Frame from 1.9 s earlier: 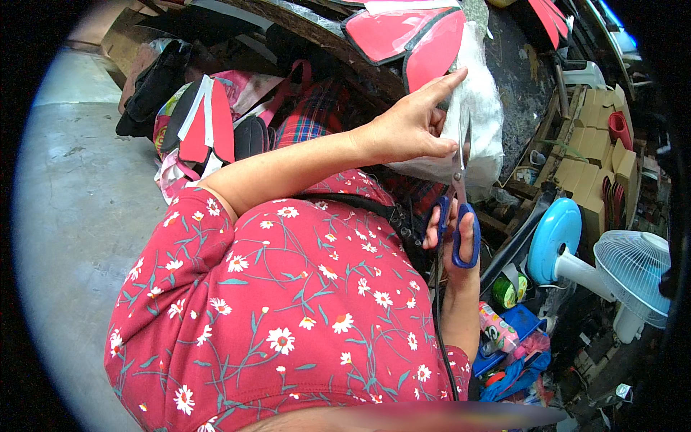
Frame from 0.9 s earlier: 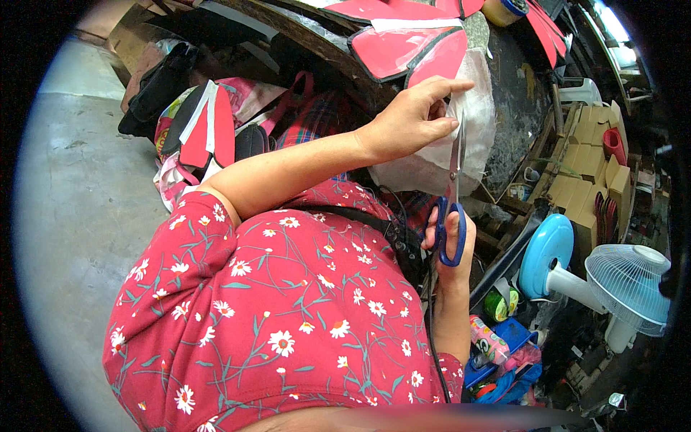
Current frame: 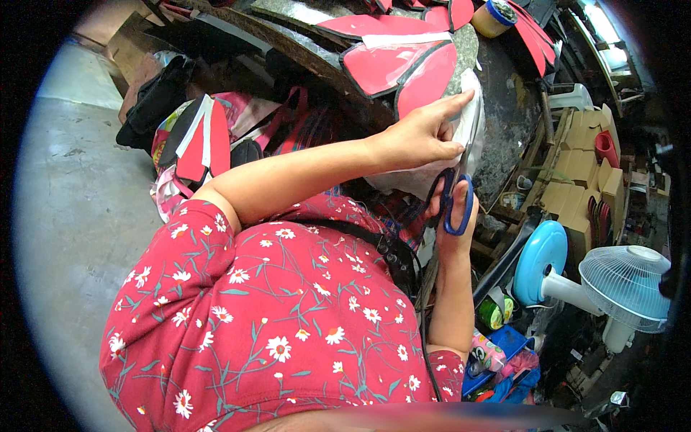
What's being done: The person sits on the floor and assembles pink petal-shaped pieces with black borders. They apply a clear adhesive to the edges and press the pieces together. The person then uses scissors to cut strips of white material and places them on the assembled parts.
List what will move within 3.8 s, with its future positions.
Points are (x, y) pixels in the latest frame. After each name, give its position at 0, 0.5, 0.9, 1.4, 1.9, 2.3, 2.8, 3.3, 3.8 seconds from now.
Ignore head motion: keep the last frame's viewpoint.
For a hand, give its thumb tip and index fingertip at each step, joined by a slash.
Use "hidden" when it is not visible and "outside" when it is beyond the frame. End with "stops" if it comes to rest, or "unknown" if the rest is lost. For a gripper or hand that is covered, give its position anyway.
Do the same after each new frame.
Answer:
blue-handled scissors: (463, 164) (496, 109) (496, 104) (506, 112) stops
white fabric sheet: (453, 157) (450, 163) (446, 162) (447, 148) (443, 149) (437, 153) stops
white fabric strip: (432, 167) (463, 124) (465, 120) (441, 10) outside outside outside outside outside
left hand: (462, 146)/(472, 86) (494, 99)/(509, 53) (490, 110)/(507, 61) unknown
right hand: (468, 179)/(438, 186) (499, 113)/(475, 121) (493, 115)/(477, 120) (502, 120)/(486, 125) (498, 119)/(484, 125) (500, 117)/(484, 123) stops

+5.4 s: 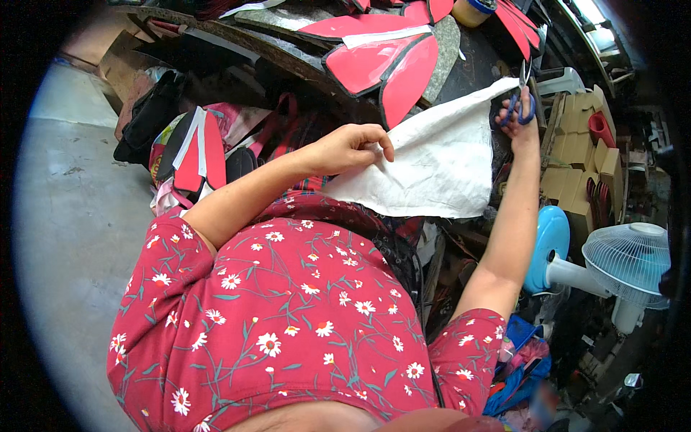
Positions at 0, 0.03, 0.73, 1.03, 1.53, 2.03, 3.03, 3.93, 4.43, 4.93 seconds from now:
blue-handled scissors: (523, 89) (525, 91) (523, 100) (561, 113) (568, 225) (478, 221) (448, 225) (449, 221) (448, 223) (451, 218)
white fabric sheet: (437, 162) (437, 163) (416, 153) (396, 154) (486, 142) (442, 84) (462, 110) (473, 116) (460, 125) (479, 116)
left hand: (374, 160)/(390, 159) (373, 159)/(389, 159) (345, 151)/(370, 151) (327, 156)/(353, 153) (502, 129)/(535, 69) (486, 145)/(511, 94) (448, 160)/(484, 72) (444, 161)/(497, 80) (454, 108)/(489, 95) (456, 163)/(497, 82)
right hand: (524, 87)/(506, 102) (525, 90)/(509, 106) (523, 110)/(536, 118) (564, 112)/(544, 126) (576, 259)/(538, 215) (472, 252)/(449, 225) (434, 255)/(428, 240) (439, 257)/(426, 244) (427, 248)/(430, 246) (447, 257)/(423, 237)

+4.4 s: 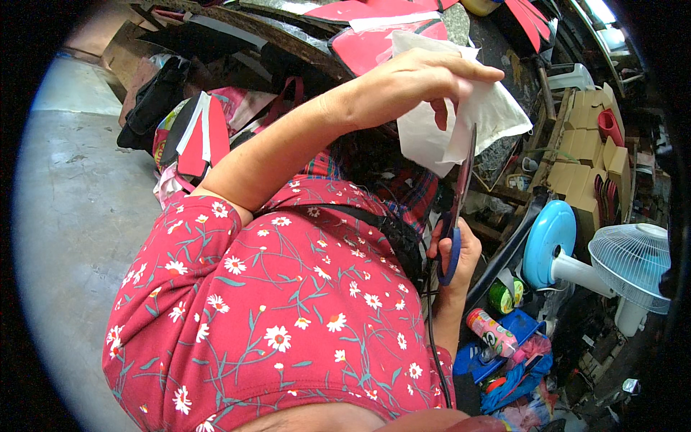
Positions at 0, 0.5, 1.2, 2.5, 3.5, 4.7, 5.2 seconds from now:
white fabric sheet: (470, 108) (489, 101) (486, 114) (478, 106) (479, 109) (481, 123) (480, 121)
white fabric strip: hidden hidden hidden (447, 188) (438, 186) (430, 179) (427, 182)
left hand: (464, 91)/(500, 80) (465, 148)/(508, 68) (467, 154)/(514, 89) (461, 163)/(506, 86) (447, 151)/(467, 97) (437, 175)/(457, 105) (433, 177)/(454, 111)
right hand: (434, 234)/(436, 232) (454, 244)/(430, 223) (456, 245)/(431, 231) (464, 250)/(430, 233) (446, 238)/(423, 238) (455, 232)/(420, 241) (456, 225)/(424, 236)

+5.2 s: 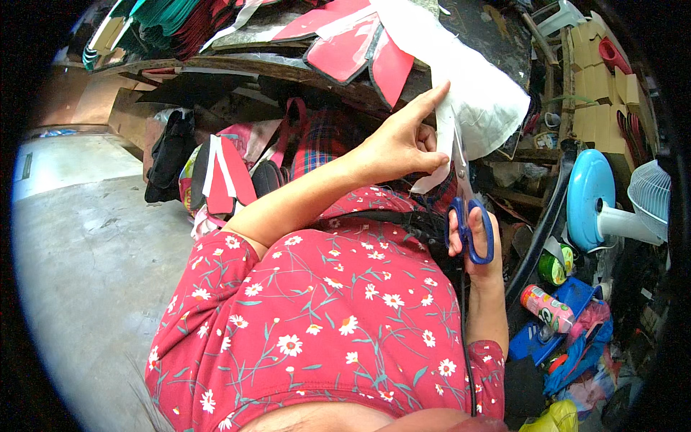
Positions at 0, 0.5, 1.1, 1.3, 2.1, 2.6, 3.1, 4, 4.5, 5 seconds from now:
blue-handled scissors: (464, 181) (460, 188) (460, 180) (459, 177) (457, 169) (456, 158) (454, 146) (457, 130) (458, 117) (457, 110)
white fabric sheet: (475, 89) (471, 92) (473, 102) (473, 101) (472, 100) (470, 101) (470, 98) (471, 87) (470, 74) (464, 79)
white fabric strip: (441, 167) (433, 147) (434, 156) (434, 154) (434, 141) (433, 148) (428, 144) (422, 127) (423, 110) (425, 114)
left hand: (445, 161)/(446, 86) (437, 118)/(433, 68) (443, 136)/(436, 70) (442, 137)/(434, 69) (441, 115)/(437, 64) (442, 124)/(434, 62) (442, 112)/(428, 48) (441, 94)/(429, 33) (444, 71)/(426, 15) (436, 59)/(415, 13)
right hand: (479, 205)/(452, 224) (470, 207)/(449, 229) (473, 199)/(449, 221) (476, 199)/(450, 221) (470, 187)/(447, 211) (474, 176)/(448, 201) (472, 163)/(443, 188) (477, 149)/(448, 173) (471, 138)/(449, 161) (472, 129)/(451, 152)

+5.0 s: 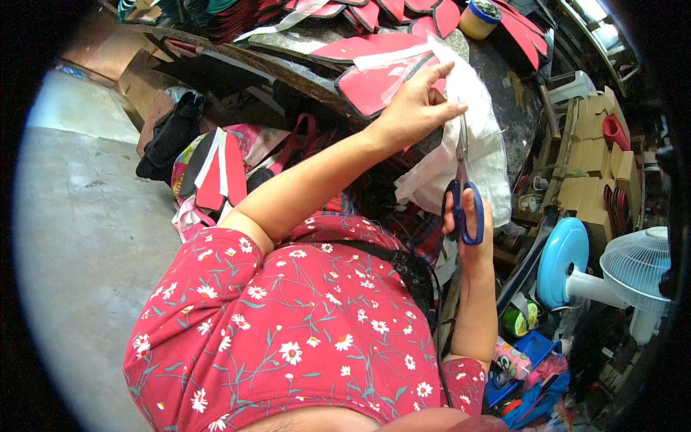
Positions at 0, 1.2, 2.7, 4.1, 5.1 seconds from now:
blue-handled scissors: (462, 167) (469, 155) (475, 133) (519, 122) (448, 148)
white fabric sheet: (475, 140) (475, 144) (456, 166) (448, 170) (439, 164)
white fabric strip: (432, 164) (427, 165) (439, 161) (173, 205) (337, 147)
left hand: (456, 117)/(449, 68) (460, 138)/(461, 76) (457, 148)/(463, 84) (85, 183)/(74, 96) (335, 154)/(385, 107)
right hand: (472, 188)/(446, 203) (474, 172)/(451, 188) (477, 142)/(459, 155) (499, 126)/(498, 130) (445, 174)/(451, 179)

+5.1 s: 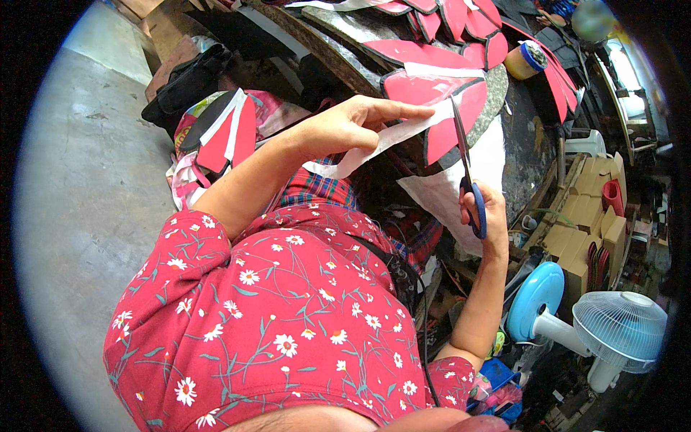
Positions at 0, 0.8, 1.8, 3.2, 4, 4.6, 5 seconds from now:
blue-handled scissors: (466, 171) (500, 184) (502, 177) (555, 301) (474, 265) (442, 268) (443, 267)
white fabric sheet: (464, 194) (464, 194) (464, 194) (492, 265) (477, 116) (471, 151) (469, 146)
white fabric strip: (378, 143) (383, 11) (368, 34) stops
left hand: (368, 148)/(427, 117) outside (460, 150)/(453, 156) (505, 249)/(554, 219) (464, 159)/(476, 136) (451, 186)/(469, 160) (442, 207)/(469, 168)
right hand: (458, 194)/(461, 200) (492, 202)/(480, 197) (492, 195)/(479, 191) (547, 325)/(531, 288) (466, 290)/(451, 271) (432, 290)/(426, 294) (427, 290)/(426, 293)

